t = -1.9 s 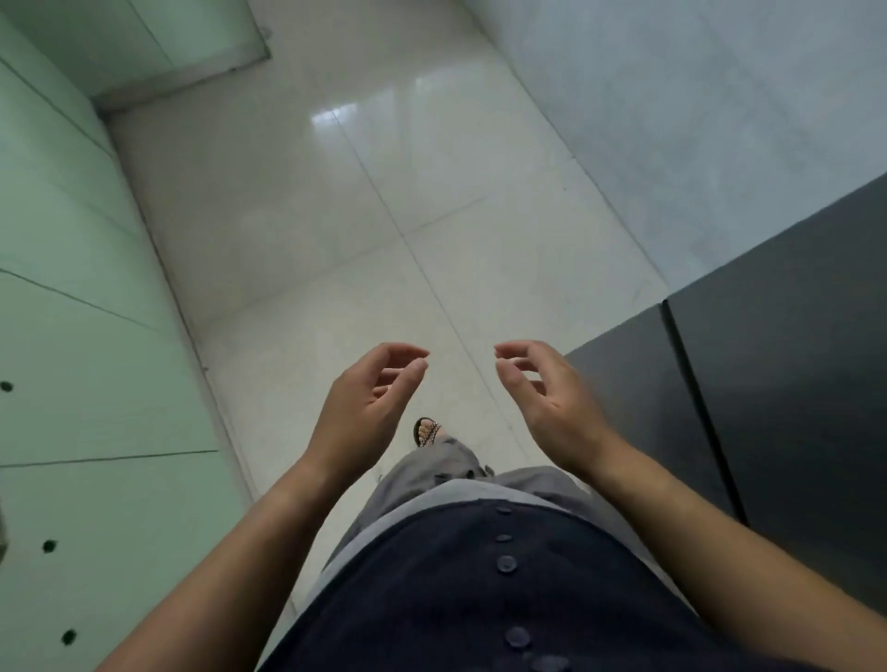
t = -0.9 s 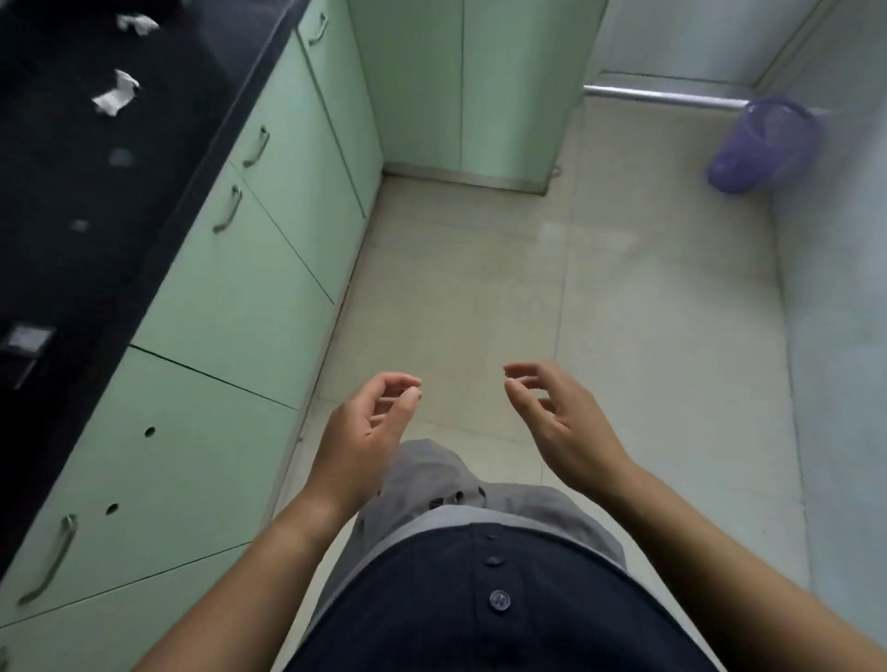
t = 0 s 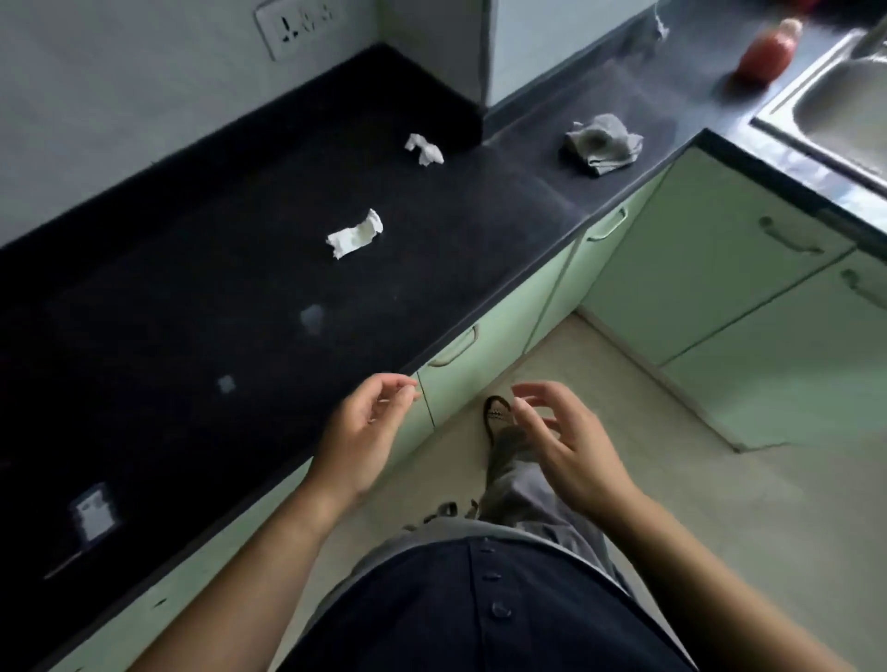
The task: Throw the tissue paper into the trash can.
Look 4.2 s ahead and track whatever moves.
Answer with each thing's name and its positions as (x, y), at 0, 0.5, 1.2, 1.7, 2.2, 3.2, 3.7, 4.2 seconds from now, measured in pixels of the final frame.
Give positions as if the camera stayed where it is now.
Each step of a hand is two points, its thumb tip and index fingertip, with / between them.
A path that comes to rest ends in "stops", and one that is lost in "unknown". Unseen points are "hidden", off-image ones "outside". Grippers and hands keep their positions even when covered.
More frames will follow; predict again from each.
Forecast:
small crumpled white tissue: (424, 150) (424, 150) (410, 170) (368, 196) (338, 227) (498, 285) (743, 550) outside
larger white tissue piece: (355, 236) (355, 236) (355, 236) (355, 236) (342, 246) (497, 286) (741, 558) outside
left hand: (413, 391)/(424, 389) (370, 205)/(369, 207) (323, 227)/(304, 207) (319, 235)/(305, 213) (314, 252)/(302, 227) (409, 253)/(418, 231) (640, 444)/(668, 430) outside
right hand: (514, 400)/(506, 386) (442, 169)/(439, 173) (398, 176)/(393, 159) (356, 190)/(348, 191) (336, 248)/(320, 226) (463, 271)/(470, 289) (730, 510)/(707, 547) outside

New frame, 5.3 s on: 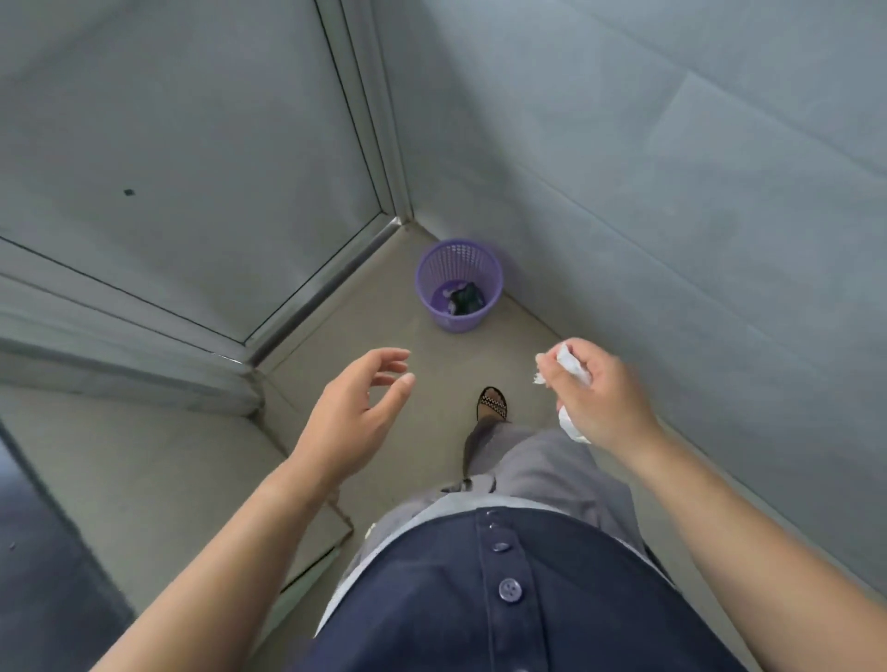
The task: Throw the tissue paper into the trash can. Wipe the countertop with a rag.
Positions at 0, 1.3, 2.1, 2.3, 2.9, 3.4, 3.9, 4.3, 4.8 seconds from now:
small crumpled white tissue: (570, 364) (448, 287) (448, 287) (448, 287) (448, 287) hidden hidden hidden hidden
larger white tissue piece: (570, 402) (447, 303) (447, 303) (447, 303) (447, 303) hidden hidden hidden hidden
left hand: (410, 375)/(412, 356) (420, 272)/(416, 267) (342, 102)/(360, 109) (345, 121)/(363, 130) (375, 234)/(388, 226) (440, 601)/(420, 573) outside outside unknown
right hand: (541, 354)/(549, 380) (449, 277)/(458, 270) (460, 92)/(456, 111) (459, 107)/(452, 126) (475, 149)/(455, 172) (424, 439)/(407, 450) outside outside unknown

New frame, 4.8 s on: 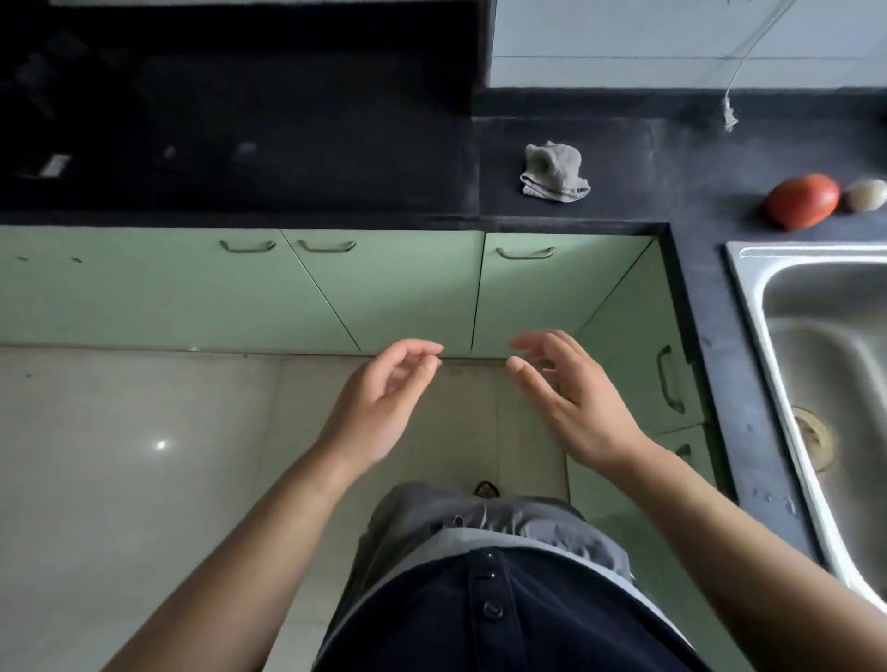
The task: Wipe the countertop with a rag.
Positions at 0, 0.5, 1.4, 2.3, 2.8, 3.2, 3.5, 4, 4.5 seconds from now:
gray cloth rag: (554, 172) (554, 172) (538, 173) (346, 155) (272, 166) (244, 131) (245, 157) (208, 168) (181, 140)
left hand: (438, 361)/(450, 358) (449, 191)/(455, 193) (441, 190)/(437, 169) (288, 171)/(281, 154) (178, 190)/(172, 174) (173, 191)/(174, 179) (175, 194)/(177, 178) (120, 176)/(137, 162) (86, 168)/(103, 152)
right hand: (511, 358)/(507, 350) (518, 173)/(520, 189) (518, 184)/(532, 160) (329, 148)/(337, 143) (256, 158)/(270, 146) (235, 124)/(250, 119) (237, 154)/(246, 145) (198, 161)/(214, 152) (170, 126)/(189, 123)

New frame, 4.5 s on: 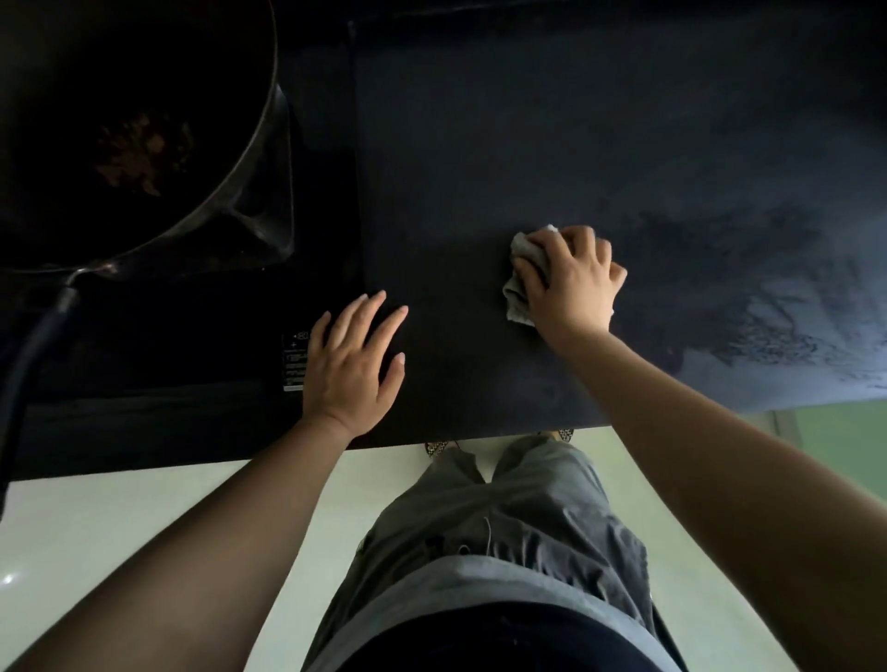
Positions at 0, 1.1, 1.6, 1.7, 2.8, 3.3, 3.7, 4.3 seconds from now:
gray cloth rag: (534, 276) (519, 274) (522, 328) (564, 285) (709, 337) (659, 317) (592, 238) (555, 217)
left hand: (397, 352)/(397, 308) (394, 353)/(398, 308) (394, 353)/(398, 310) (395, 351)/(397, 308) (568, 398)/(523, 362) (567, 389)/(524, 356) (450, 288)/(428, 251) (428, 258)/(423, 224)
right hand: (523, 257)/(536, 238) (511, 259)/(525, 240) (514, 322)/(521, 298) (555, 274)/(566, 253) (681, 332)/(673, 303) (632, 311)/(624, 285) (584, 222)/(590, 204) (549, 205)/(561, 190)

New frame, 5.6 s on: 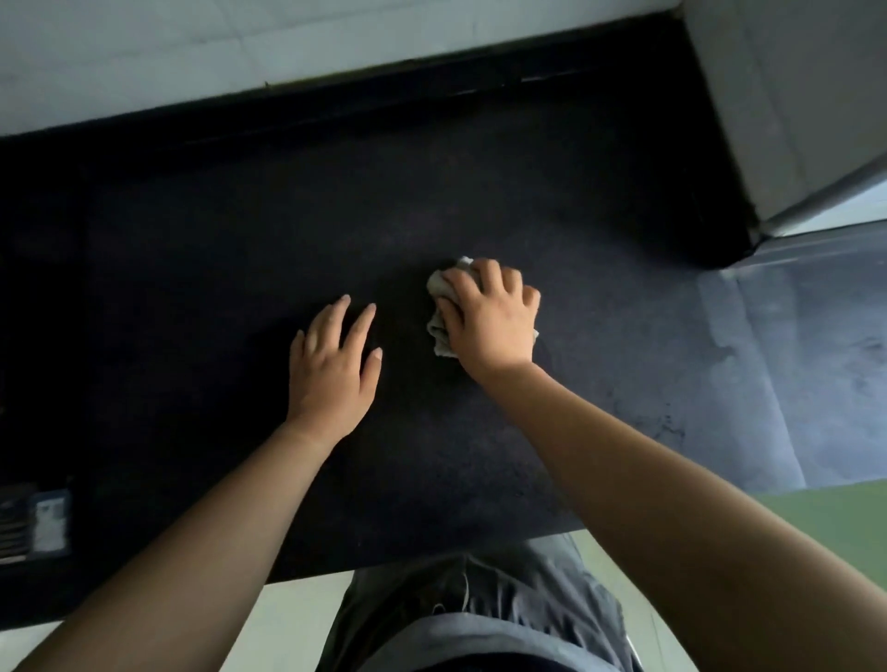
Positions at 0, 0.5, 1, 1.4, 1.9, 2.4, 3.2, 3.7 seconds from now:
gray cloth rag: (455, 306) (500, 314) (520, 390) (479, 463) (643, 666) outside outside outside
left hand: (375, 351)/(367, 310) (376, 351)/(367, 311) (376, 352)/(368, 304) (365, 370)/(363, 311) (516, 536)/(528, 493) outside (833, 394)/(803, 350) (811, 408)/(783, 353)
right hand: (445, 301)/(452, 279) (495, 305)/(503, 284) (523, 375)/(540, 358) (477, 451)/(496, 434) (665, 654)/(678, 626) outside outside outside

